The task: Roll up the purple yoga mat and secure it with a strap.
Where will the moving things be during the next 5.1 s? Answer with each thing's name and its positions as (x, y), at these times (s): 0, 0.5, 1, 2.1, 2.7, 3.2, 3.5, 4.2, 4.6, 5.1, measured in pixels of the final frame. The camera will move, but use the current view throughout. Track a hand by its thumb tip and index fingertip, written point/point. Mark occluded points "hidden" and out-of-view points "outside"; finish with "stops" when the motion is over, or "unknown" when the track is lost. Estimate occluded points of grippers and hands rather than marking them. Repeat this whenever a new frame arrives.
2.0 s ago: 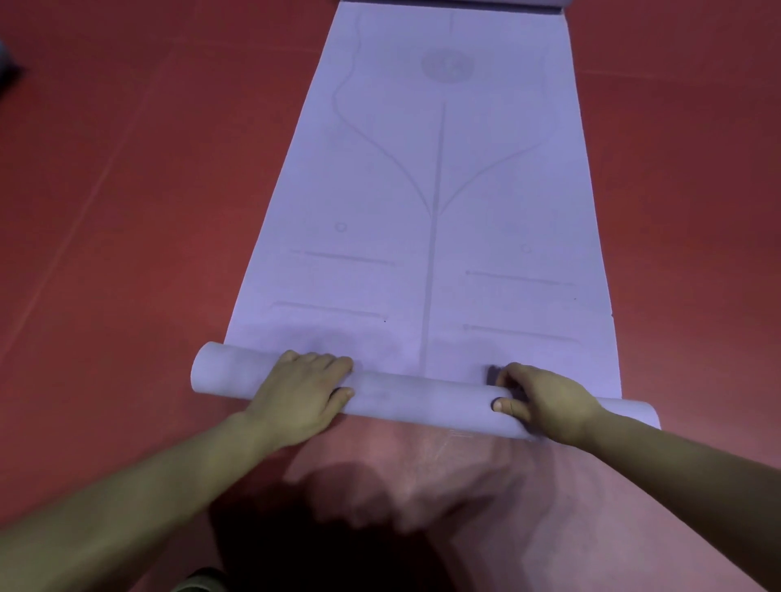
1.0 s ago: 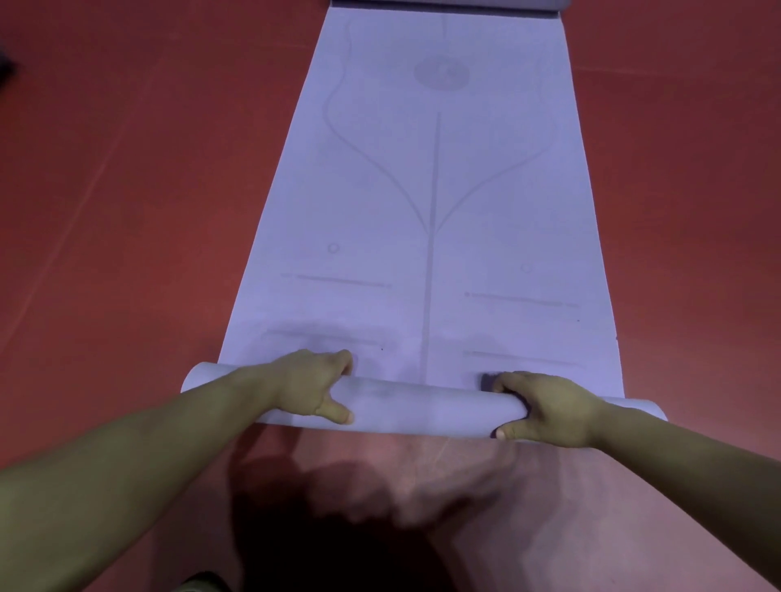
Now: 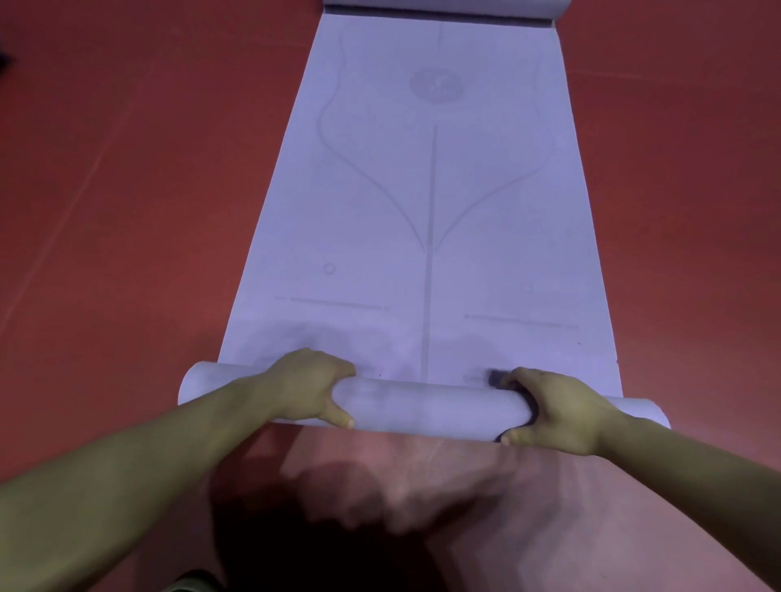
purple yoga mat: (428, 247) (427, 244) (431, 227) (429, 231) (431, 225) (431, 225) (432, 220) (432, 213) (431, 222) (431, 221)
left hand: (355, 420)/(349, 383) (344, 435)/(353, 370) (355, 401)/(365, 361) (329, 429)/(340, 363) (345, 394)/(344, 348) (347, 386)/(348, 343) (349, 395)/(340, 341) (355, 364)/(352, 330) (352, 374)/(351, 336) (356, 361)/(356, 331)
right hand: (502, 439)/(502, 390) (504, 409)/(496, 365) (497, 418)/(493, 363) (506, 385)/(499, 363) (498, 408)/(504, 360) (502, 385)/(509, 338) (507, 370)/(513, 346) (503, 389)/(514, 342) (508, 398)/(509, 357) (508, 381)/(499, 330)

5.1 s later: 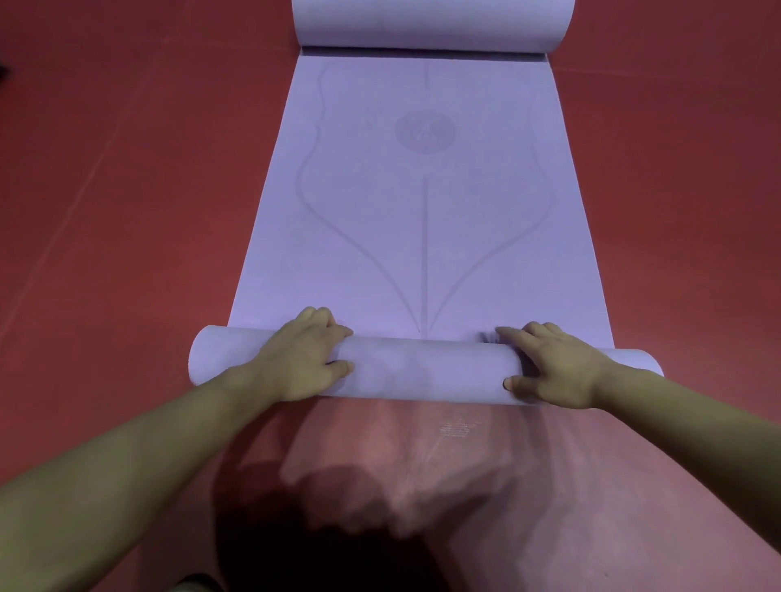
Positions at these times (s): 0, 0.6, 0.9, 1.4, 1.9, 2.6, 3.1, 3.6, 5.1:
purple yoga mat: (425, 221) (426, 216) (424, 224) (423, 219) (423, 213) (423, 201) (423, 209) stops
left hand: (352, 361)/(353, 332) (349, 381)/(340, 337) (342, 402)/(336, 348) (339, 392)/(343, 328) (343, 391)/(343, 328) (333, 375)/(344, 314) (347, 374)/(350, 321) (344, 378)/(349, 339) (339, 374)/(343, 316)
right hand: (504, 378)/(495, 328) (502, 404)/(498, 334) (509, 409)/(517, 353) (514, 374)/(500, 330) (510, 351)/(513, 326) (495, 389)/(515, 317) (498, 383)/(518, 336) (509, 382)/(515, 341) (503, 378)/(516, 330)

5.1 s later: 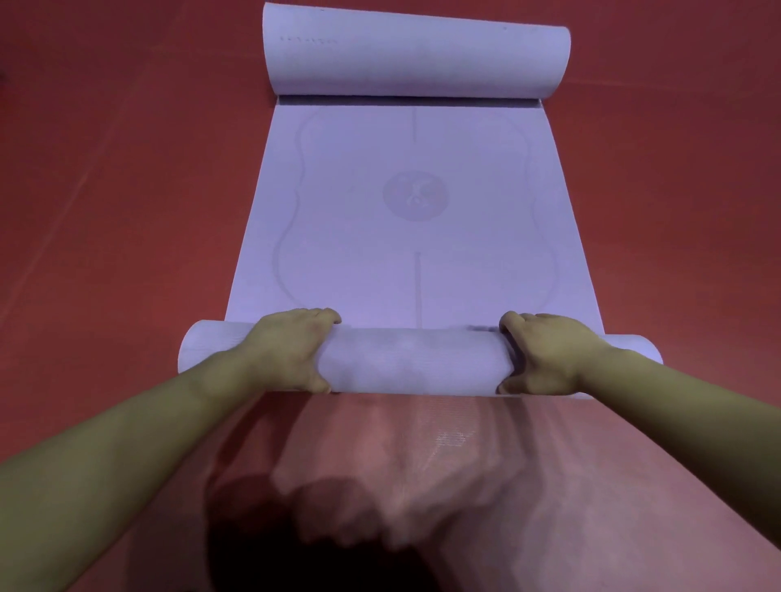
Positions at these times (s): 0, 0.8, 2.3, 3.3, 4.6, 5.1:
purple yoga mat: (416, 222) (417, 232) (423, 253) (423, 240) stops
left hand: (333, 384)/(337, 325) (329, 376)/(322, 338) (335, 406)/(348, 355) (329, 402)/(344, 329) (339, 366)/(337, 321) (312, 421)/(320, 345)
right hand: (499, 387)/(512, 338) (501, 368)/(490, 332) (500, 405)/(491, 356) (496, 396)/(499, 325) (506, 351)/(503, 324) (501, 400)/(510, 327)

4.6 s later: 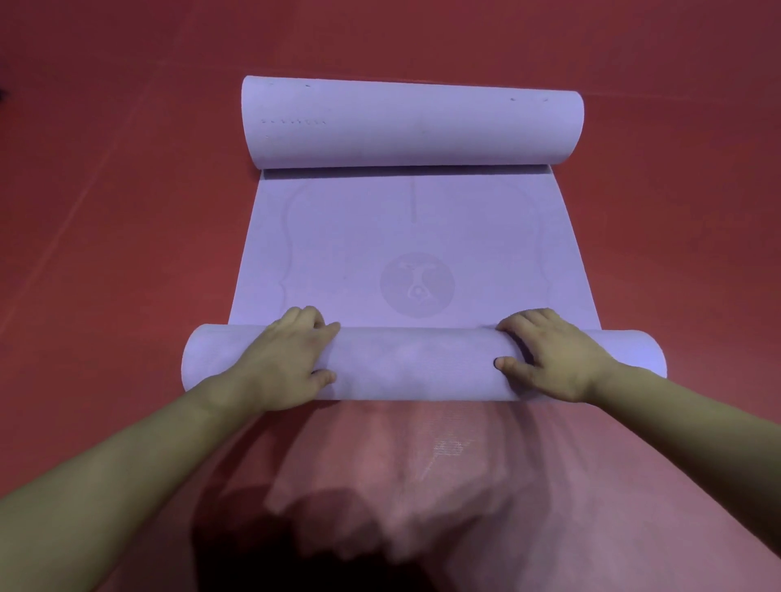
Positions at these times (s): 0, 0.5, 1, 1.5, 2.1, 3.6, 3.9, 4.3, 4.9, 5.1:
purple yoga mat: (417, 253) (418, 252) (417, 277) (416, 267) (415, 257) (417, 286) (417, 282) (418, 275) (419, 274) (417, 290)
left hand: (336, 374)/(333, 329) (309, 430)/(318, 354) (326, 424)/(323, 360) (335, 401)/(332, 332) (332, 356)/(321, 330) (328, 403)/(333, 344) (337, 390)/(327, 345) (343, 399)/(330, 344) (345, 389)/(337, 328) (335, 404)/(332, 344)
right hand: (501, 359)/(499, 332) (497, 408)/(505, 334) (508, 426)/(514, 362) (500, 390)/(491, 341) (501, 343)/(499, 317) (514, 393)/(497, 346) (515, 369)/(519, 335) (507, 347)/(509, 310) (506, 389)/(509, 314) (510, 400)/(514, 335)

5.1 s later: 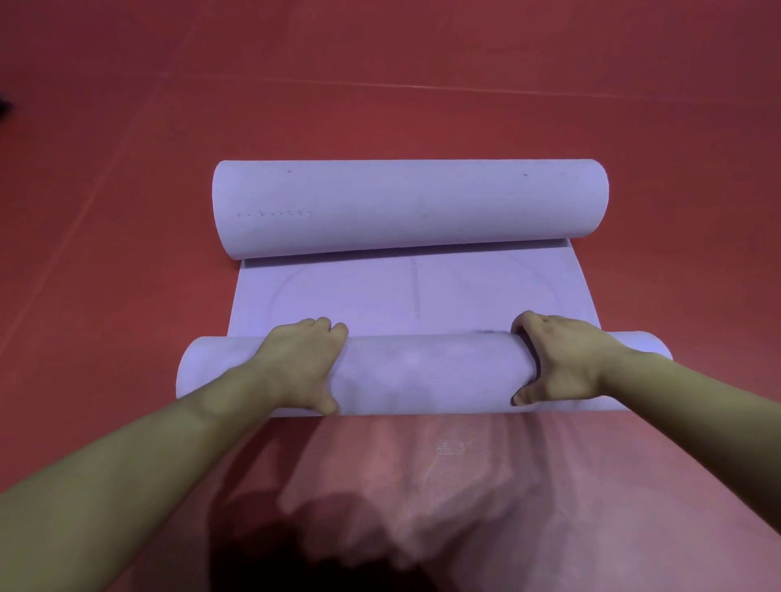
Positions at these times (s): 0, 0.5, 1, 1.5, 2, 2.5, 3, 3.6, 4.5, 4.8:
purple yoga mat: (417, 290) (417, 300) (416, 296) (416, 305) (416, 300) (414, 311) (417, 310) (417, 307) (419, 328) (418, 327)
left hand: (338, 405)/(334, 346) (332, 408)/(331, 350) (338, 425)/(337, 346) (342, 409)/(337, 339) (335, 431)/(330, 337) (339, 419)/(331, 352) (341, 401)/(337, 327) (328, 428)/(322, 343) (330, 447)/(327, 347) (336, 426)/(328, 349)
right hand: (512, 399)/(515, 334) (510, 386)/(506, 346) (505, 384)/(510, 326) (510, 405)/(499, 344) (503, 383)/(504, 330) (510, 407)/(507, 341) (506, 391)/(492, 321) (501, 410)/(502, 317) (504, 391)/(489, 326) (504, 388)/(489, 325)

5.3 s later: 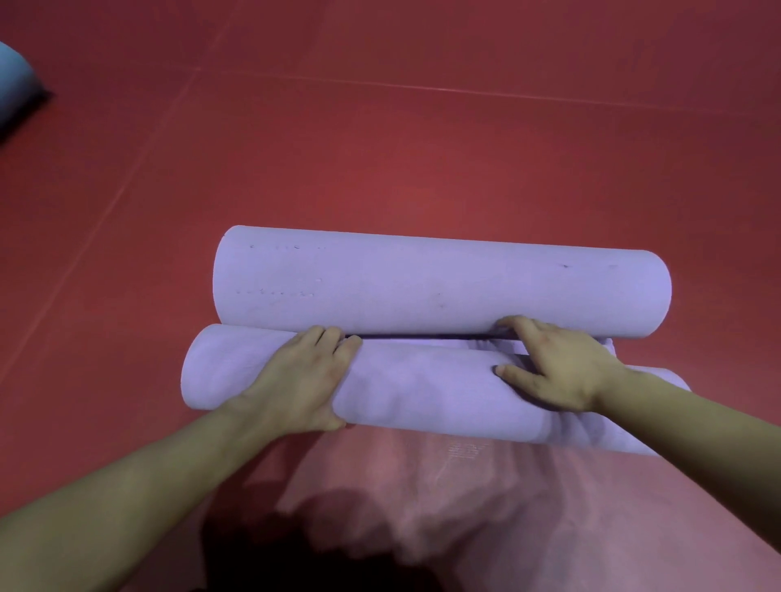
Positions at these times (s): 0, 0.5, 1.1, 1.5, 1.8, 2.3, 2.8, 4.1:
purple yoga mat: (439, 342) (438, 326) (437, 326) (438, 345) (439, 326) (444, 321) (440, 333) (431, 334)
left hand: (348, 422)/(342, 351) (348, 396)/(353, 326) (344, 395)/(343, 319) (341, 398)/(340, 336) (361, 359)/(345, 322) (357, 406)/(359, 331) (360, 392)/(360, 326) (366, 408)/(371, 330)
right hand: (499, 367)/(501, 326) (489, 381)/(504, 328) (492, 401)/(495, 329) (501, 406)/(502, 349) (489, 390)/(492, 336) (486, 398)/(500, 321) (501, 394)/(498, 337) (503, 417)/(500, 334)

